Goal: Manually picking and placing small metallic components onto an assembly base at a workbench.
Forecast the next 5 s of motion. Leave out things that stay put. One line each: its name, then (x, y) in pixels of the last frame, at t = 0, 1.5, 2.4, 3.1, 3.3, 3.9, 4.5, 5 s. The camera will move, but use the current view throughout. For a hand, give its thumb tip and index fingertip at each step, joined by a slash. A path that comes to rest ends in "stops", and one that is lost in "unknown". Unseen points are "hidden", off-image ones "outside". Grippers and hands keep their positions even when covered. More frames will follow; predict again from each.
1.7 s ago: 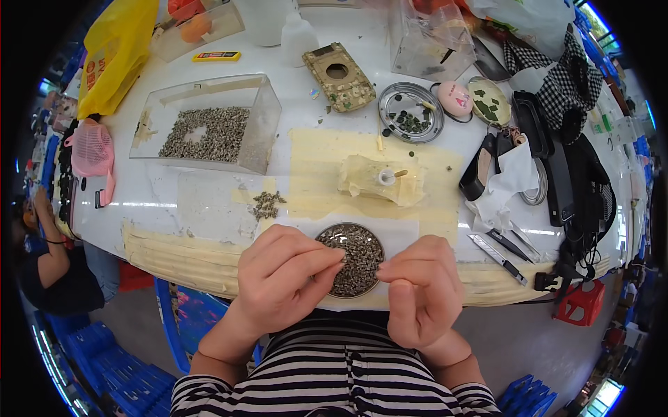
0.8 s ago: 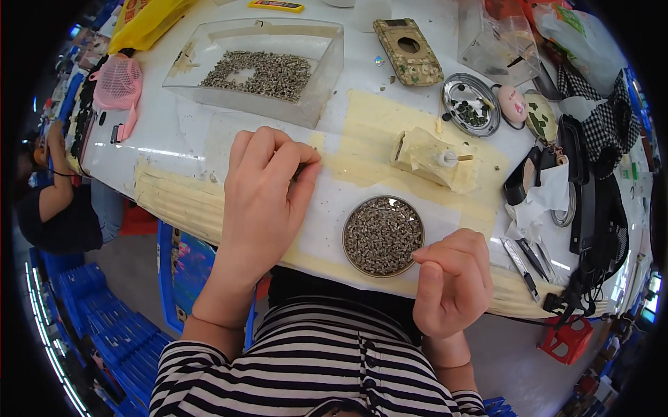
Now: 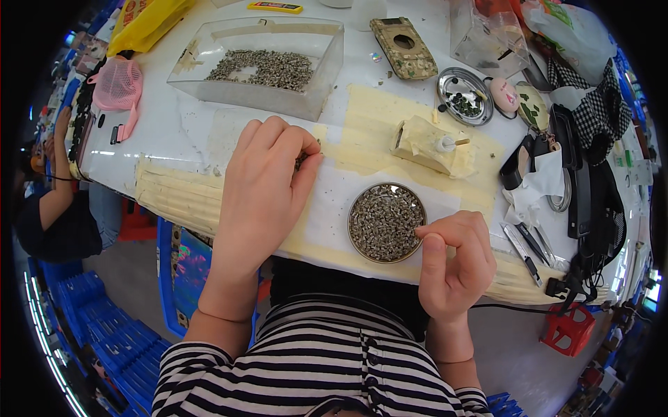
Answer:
tiny metallic component: (318, 152) (410, 214) (409, 211) (404, 207) (404, 207) (404, 214) (405, 219) (400, 214)
left hand: (312, 158)/(306, 154) (393, 224)/(397, 202) (388, 219)/(398, 205) (386, 213)/(393, 199) (386, 213)/(394, 199) (389, 221)/(398, 207) (388, 225)/(402, 210) (389, 223)/(406, 206)
right hand: (419, 232)/(423, 231) (412, 214)/(422, 211) (411, 212)/(422, 211) (407, 219)/(419, 204) (405, 220)/(416, 205) (405, 220)/(414, 205) (403, 222)/(416, 210) (399, 224)/(411, 210)

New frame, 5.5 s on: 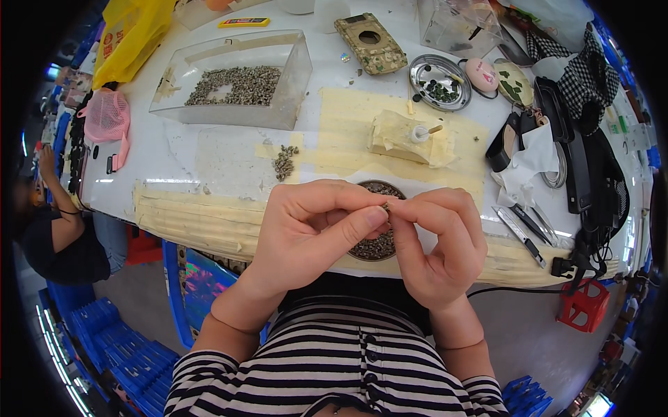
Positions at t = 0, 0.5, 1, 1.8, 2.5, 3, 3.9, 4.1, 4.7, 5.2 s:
tiny metallic component: (386, 207) (389, 209) (387, 207) (391, 217) (380, 208) (381, 203) (305, 149) hidden hidden hidden
tiny metallic component: hidden hidden hidden hidden hidden hidden hidden (322, 160) (374, 211) (377, 207)
left hand: (373, 219)/(389, 201) (376, 219)/(380, 203) (374, 212)/(378, 198) (372, 223)/(382, 207) (363, 214)/(369, 199) (364, 210)/(370, 195) (297, 156)/(292, 152) (312, 170)/(308, 157) (368, 218)/(352, 183) (369, 212)/(361, 199)
right hand: (389, 214)/(394, 200) (393, 215)/(399, 203) (391, 216)/(398, 203) (392, 217)/(399, 211) (393, 220)/(392, 202) (387, 223)/(389, 201) (397, 216)/(399, 196) (394, 217)/(396, 197) (377, 221)/(383, 206) (381, 219)/(385, 204)

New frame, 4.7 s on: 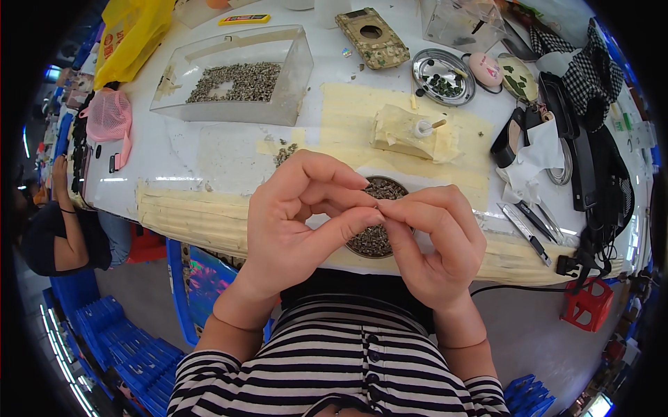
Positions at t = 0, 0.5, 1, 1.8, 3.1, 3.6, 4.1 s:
tiny metallic component: (377, 207) (379, 203) (391, 205) (390, 203) (399, 221) (386, 183) (376, 180)
left hand: (370, 215)/(354, 179) (371, 209)/(363, 195) (370, 212)/(375, 194) (370, 205)/(379, 190) (380, 230)/(388, 213) (370, 195)/(374, 179) (356, 190)/(360, 177)
right hand: (380, 218)/(386, 203) (384, 215)/(388, 200) (397, 209)/(400, 196) (397, 207)/(400, 192) (400, 217)/(404, 219) (461, 154)/(464, 142) (451, 128)/(460, 128)

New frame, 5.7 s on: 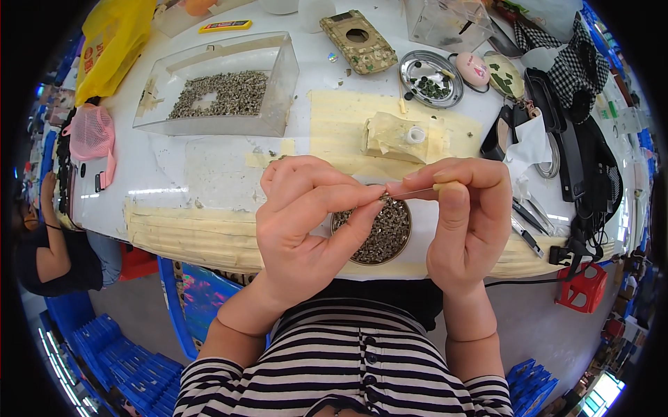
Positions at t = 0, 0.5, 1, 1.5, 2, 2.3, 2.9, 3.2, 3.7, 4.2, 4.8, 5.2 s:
needle glue applicator with tan handle: (428, 189) (426, 189) (429, 187) (436, 127) (427, 127) stops
tiny metallic component: (384, 197) (385, 197) (385, 197) (378, 196) (381, 209) (379, 198) (384, 203) (380, 199) (382, 201) (386, 206) (384, 204) (389, 210)
left hand: (361, 205)/(369, 193) (361, 205)/(370, 189) (360, 206)/(369, 190) (364, 207)/(369, 192) (366, 218)/(374, 201) (363, 208)/(369, 193) (366, 212)/(374, 197) (365, 211)/(371, 193) (366, 209)/(374, 194) (366, 216)/(376, 200) (359, 212)/(369, 203) (365, 217)/(374, 205)
right hand: (446, 186)/(438, 171) (439, 187)/(436, 172) (445, 184)/(439, 173) (446, 126)/(458, 121) (377, 220)/(381, 209) (389, 220)/(394, 201) (383, 216)/(389, 195) (381, 217)/(385, 193) (385, 221)/(392, 203) (377, 221)/(386, 200) (384, 224)/(388, 196) (389, 219)/(390, 200)

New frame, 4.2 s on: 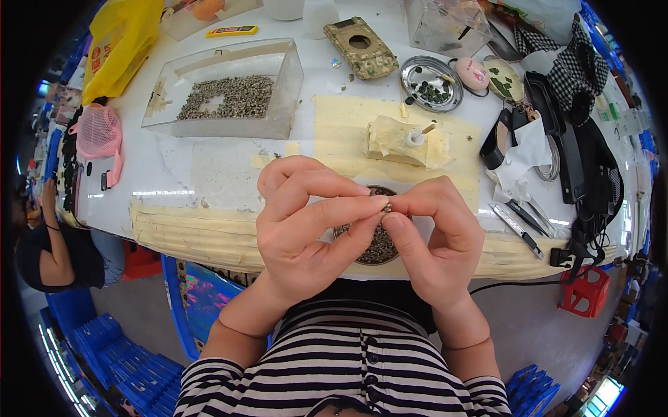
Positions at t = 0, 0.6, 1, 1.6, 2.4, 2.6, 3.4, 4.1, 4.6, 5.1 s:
right hand: (378, 222)/(387, 201) (385, 224)/(389, 197) (390, 220)/(390, 201) (390, 217)/(384, 195) (391, 211)/(393, 200) (389, 213)/(395, 199) (391, 204)/(402, 196) (394, 207)/(387, 208) (401, 213)/(404, 211) (393, 225)/(388, 201)

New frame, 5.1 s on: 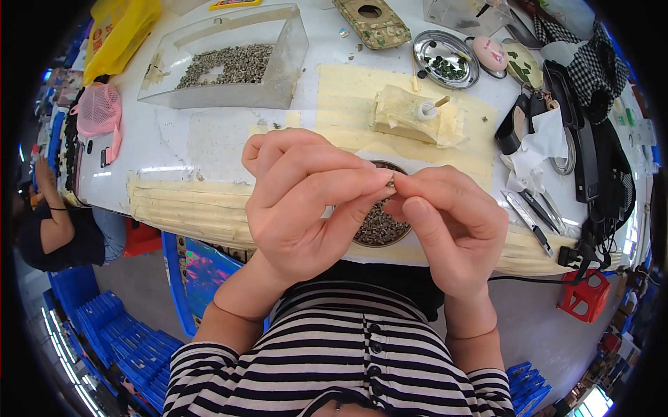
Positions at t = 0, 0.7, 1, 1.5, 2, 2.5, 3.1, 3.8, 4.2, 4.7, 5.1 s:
tiny metallic component: (391, 182) (401, 181) (400, 178) (394, 177) (402, 190) (395, 174) (406, 192) (407, 191) (392, 181) (414, 198) (398, 184)
left hand: (376, 187)/(377, 175) (381, 186)/(385, 175) (375, 181)/(383, 172) (373, 186)/(379, 173) (375, 196)/(391, 178) (370, 180)/(382, 168) (379, 198)/(387, 184) (379, 197)/(391, 183) (374, 189)/(382, 174) (387, 206)/(399, 192) (383, 196)/(386, 182)
right hand: (398, 205)/(394, 178) (402, 194)/(409, 179) (402, 196)/(407, 177) (405, 199)/(400, 171) (413, 195)/(395, 177) (390, 203)/(396, 182) (399, 202)/(400, 187) (396, 198)/(405, 173) (391, 198)/(398, 178) (401, 205)/(411, 195) (397, 205)/(404, 182)

